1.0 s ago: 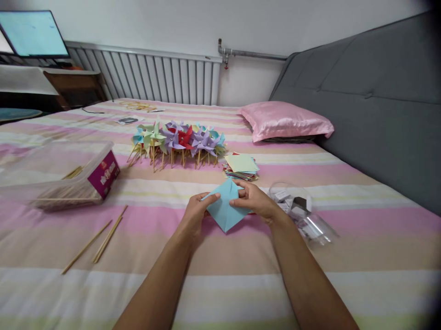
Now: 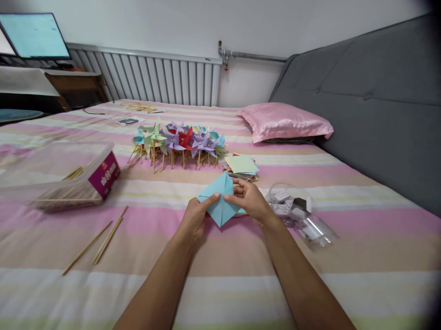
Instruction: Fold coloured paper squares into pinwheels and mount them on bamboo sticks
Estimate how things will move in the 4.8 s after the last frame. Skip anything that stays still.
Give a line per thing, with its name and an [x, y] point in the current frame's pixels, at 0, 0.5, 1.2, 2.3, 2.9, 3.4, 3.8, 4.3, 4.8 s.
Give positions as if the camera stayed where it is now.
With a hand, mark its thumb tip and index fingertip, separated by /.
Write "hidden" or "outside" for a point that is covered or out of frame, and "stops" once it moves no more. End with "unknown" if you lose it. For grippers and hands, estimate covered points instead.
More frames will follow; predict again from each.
light blue paper pinwheel: [222, 199] [221, 199] [220, 200] [224, 205] [223, 205] [223, 204] [209, 197] [204, 194] [202, 191]
left hand: [222, 194]/[223, 190] [222, 195]/[221, 190] [223, 196]/[221, 191] [227, 201]/[223, 198] [225, 200]/[221, 198] [224, 200]/[221, 198] [213, 193]/[208, 191] [205, 191]/[203, 191] [207, 190]/[203, 190]
right hand: [223, 197]/[224, 183] [222, 197]/[224, 183] [222, 195]/[223, 184] [230, 183]/[237, 185] [228, 187]/[231, 187] [226, 188]/[233, 189] [238, 177]/[236, 176] [216, 211]/[207, 206] [210, 198]/[211, 202]

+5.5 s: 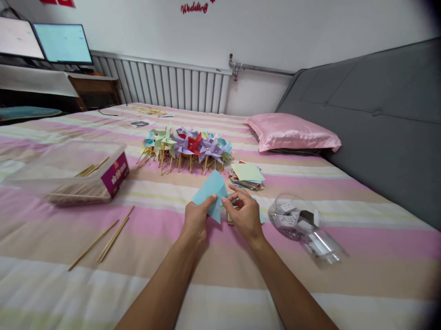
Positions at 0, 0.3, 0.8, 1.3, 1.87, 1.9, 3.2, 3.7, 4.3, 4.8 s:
light blue paper pinwheel: [213, 194] [216, 195] [217, 195] [217, 195] [220, 196] [220, 196] [224, 206] [207, 196] [212, 195] [214, 195]
left hand: [218, 194]/[214, 194] [221, 195]/[217, 195] [223, 196]/[220, 194] [223, 196]/[220, 194] [224, 197]/[221, 195] [224, 197]/[222, 196] [225, 200]/[221, 201] [207, 192]/[203, 193] [216, 195]/[213, 196] [219, 195]/[217, 196]
right hand: [224, 198]/[226, 204] [226, 197]/[229, 204] [227, 196]/[231, 204] [226, 196]/[232, 204] [225, 196]/[233, 187] [226, 196]/[234, 186] [229, 199]/[234, 183] [219, 216]/[210, 206] [220, 201]/[220, 206] [224, 197]/[224, 200]

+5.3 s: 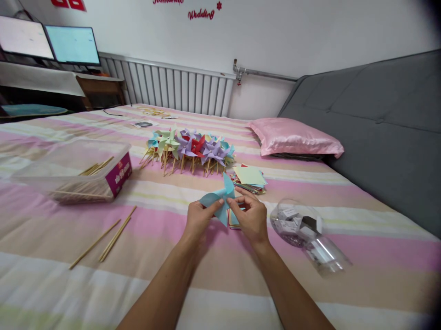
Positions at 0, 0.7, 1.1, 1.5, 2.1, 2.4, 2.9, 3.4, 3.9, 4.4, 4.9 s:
light blue paper pinwheel: [222, 197] [220, 196] [226, 198] [234, 208] [227, 212] [214, 200] [216, 201] [216, 195] [219, 195] [220, 196] [222, 197]
left hand: [227, 199]/[223, 201] [223, 197]/[220, 198] [228, 200]/[225, 198] [229, 202]/[230, 206] [231, 208]/[223, 214] [214, 197]/[211, 201] [218, 199]/[215, 200] [218, 197]/[215, 200] [223, 199]/[217, 208] [223, 201]/[220, 210] [224, 202]/[221, 211]
right hand: [230, 199]/[229, 203] [225, 201]/[235, 197] [228, 198]/[237, 190] [236, 204]/[239, 191] [229, 207]/[234, 190] [234, 203]/[234, 197] [221, 216]/[216, 213] [222, 204]/[222, 208] [225, 203]/[225, 206] stops

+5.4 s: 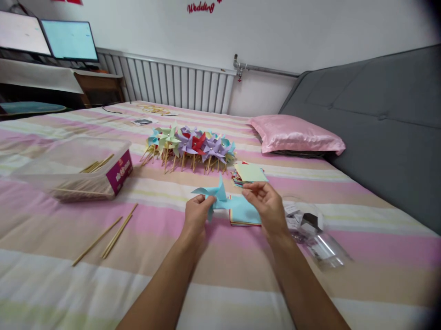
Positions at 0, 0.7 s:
left hand: [216, 198]/[211, 204] [216, 194]/[210, 195]
right hand: [242, 191]/[249, 189] [239, 199]/[245, 189]

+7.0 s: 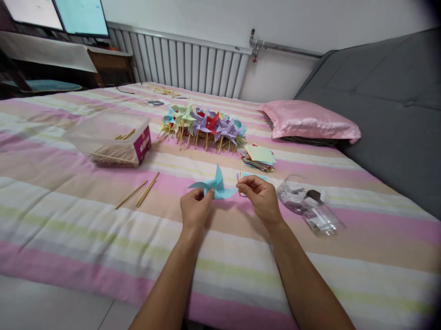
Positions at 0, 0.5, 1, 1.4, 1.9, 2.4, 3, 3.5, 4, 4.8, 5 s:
light blue paper pinwheel: [215, 187] [220, 189] [219, 190] [220, 188] [221, 188] [223, 189] [225, 191] [226, 191] [228, 190] [227, 199] [227, 200]
left hand: [214, 188]/[211, 199] [224, 193]/[219, 200] [225, 193]/[223, 198] [225, 193]/[220, 203] [223, 192]/[216, 207] [223, 194]/[221, 204] [223, 195]/[223, 199] [224, 196]/[226, 199] [224, 195]/[227, 199] [228, 203]/[219, 211] [228, 203]/[222, 207]
right hand: [238, 184]/[239, 184] [221, 197]/[220, 195] [222, 196]/[222, 195] [222, 195]/[223, 197] [223, 194]/[226, 196] [222, 195]/[223, 192] [223, 195]/[221, 193] [224, 196]/[222, 194] [225, 194]/[224, 194] [224, 202]/[227, 203] [225, 201]/[227, 203]

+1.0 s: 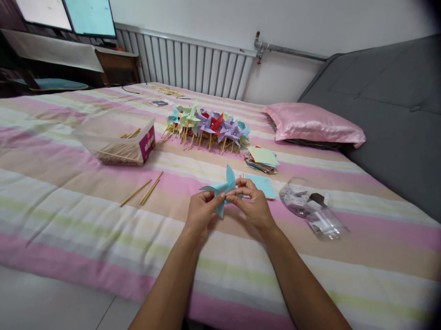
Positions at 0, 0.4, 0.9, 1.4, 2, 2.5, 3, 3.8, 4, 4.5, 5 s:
light blue paper pinwheel: [223, 190] [224, 189] [225, 188] [227, 190] [229, 191] [229, 191] [232, 190] [231, 200] [231, 200] [231, 200] [229, 195]
left hand: [229, 193]/[226, 199] [229, 193]/[224, 203] [226, 193]/[219, 207] [226, 194]/[224, 204] [227, 195]/[226, 200] [227, 196]/[229, 199] [228, 195]/[230, 200] [232, 204]/[223, 211] [231, 203]/[225, 207] [229, 204]/[225, 210] [224, 197]/[222, 199]
right hand: [226, 197]/[226, 196] [226, 195]/[227, 197] [227, 194]/[229, 196] [226, 195]/[226, 193] [227, 196]/[225, 194] [228, 196]/[226, 194] [229, 194]/[228, 194] [228, 202]/[230, 203] [229, 202]/[231, 204] [228, 202]/[230, 205] [227, 200]/[226, 199]

